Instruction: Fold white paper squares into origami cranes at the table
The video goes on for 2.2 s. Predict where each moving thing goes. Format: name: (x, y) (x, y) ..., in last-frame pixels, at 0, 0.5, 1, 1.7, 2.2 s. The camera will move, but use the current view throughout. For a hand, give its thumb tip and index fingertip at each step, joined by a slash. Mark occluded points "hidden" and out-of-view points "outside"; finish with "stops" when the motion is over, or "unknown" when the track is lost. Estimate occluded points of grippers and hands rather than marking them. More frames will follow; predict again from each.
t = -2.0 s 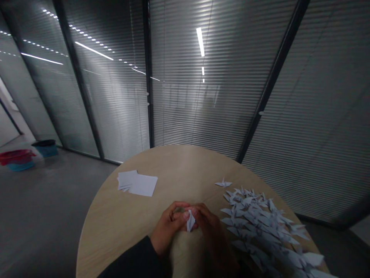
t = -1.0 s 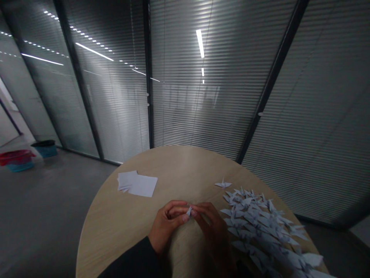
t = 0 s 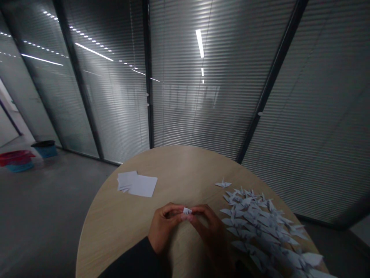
white origami paper crane: (187, 212) (187, 213) (186, 216) (189, 217) (191, 219)
left hand: (192, 216)/(187, 211) (188, 212)/(187, 209) (188, 211)/(185, 209) (197, 221)/(190, 214) (200, 226)/(190, 231)

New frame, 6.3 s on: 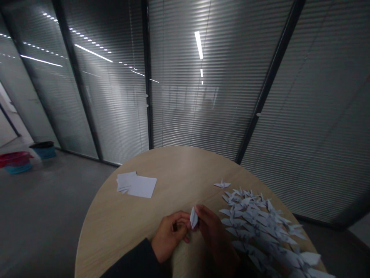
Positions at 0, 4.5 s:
left hand: (198, 224)/(198, 224) (190, 214)/(191, 220)
right hand: (195, 210)/(191, 219) (203, 207)/(198, 209)

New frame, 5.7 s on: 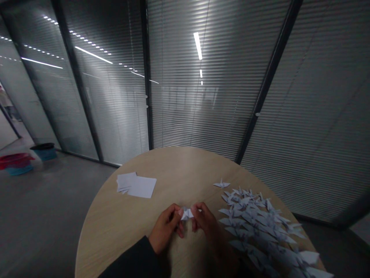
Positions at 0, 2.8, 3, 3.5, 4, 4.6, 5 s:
white origami paper crane: (187, 215) (186, 213) (187, 212) (184, 228) stops
left hand: (186, 210)/(183, 218) (174, 206)/(174, 221) (170, 196)/(179, 200) (184, 216)/(189, 221) (187, 217)/(186, 225) (188, 215)/(187, 223) (189, 218)/(187, 223)
right hand: (192, 205)/(192, 216) (195, 211)/(192, 230) (195, 209)/(194, 228) (185, 228)/(187, 233) (188, 211)/(188, 223) (189, 216)/(184, 212) (189, 218)/(186, 212)

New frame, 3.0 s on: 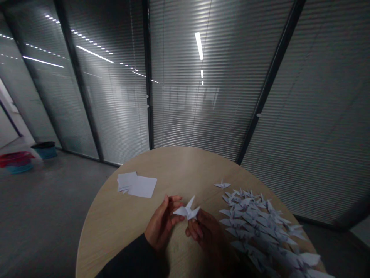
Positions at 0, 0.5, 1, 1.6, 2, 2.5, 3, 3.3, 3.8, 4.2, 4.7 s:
white origami paper crane: (188, 212) (185, 228) (184, 227) (184, 225) (184, 226) (184, 227) (183, 225) stops
left hand: (171, 196)/(180, 200) (185, 216)/(190, 222) (188, 218)/(187, 225) (189, 216)/(188, 223) (190, 219)/(188, 223) (190, 219)/(185, 224) (190, 216)/(183, 225) (189, 216)/(184, 222) (189, 217)/(185, 221) (188, 217)/(186, 221) (186, 214)/(185, 220)
right hand: (196, 209)/(195, 229) (186, 228)/(187, 233) (189, 212)/(188, 223) (190, 216)/(185, 213) (189, 218)/(187, 212) (191, 217)/(184, 215) stops

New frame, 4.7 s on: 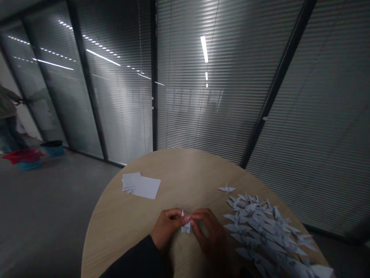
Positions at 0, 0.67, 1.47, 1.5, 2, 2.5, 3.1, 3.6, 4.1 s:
right hand: (195, 220)/(190, 221) (195, 217)/(191, 223) (194, 220)/(192, 230) (194, 220)/(192, 230) (192, 219)/(190, 226) (193, 219)/(188, 225) (193, 219)/(188, 222) (194, 220)/(190, 226) (193, 220)/(189, 227)

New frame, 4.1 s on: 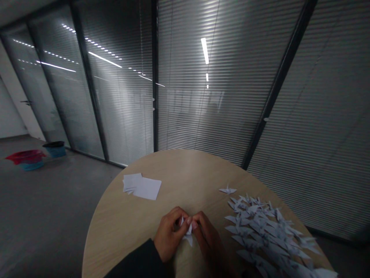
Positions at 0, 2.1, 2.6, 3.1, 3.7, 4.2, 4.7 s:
white origami paper crane: (188, 231) (190, 220) (192, 221) (191, 221) (192, 213) (198, 212) (215, 192)
left hand: (191, 217)/(190, 228) (194, 233)/(196, 212) (193, 239)/(197, 214) (191, 238)/(198, 214) (192, 222)/(188, 208) (191, 222)/(186, 209) (187, 221)/(184, 209)

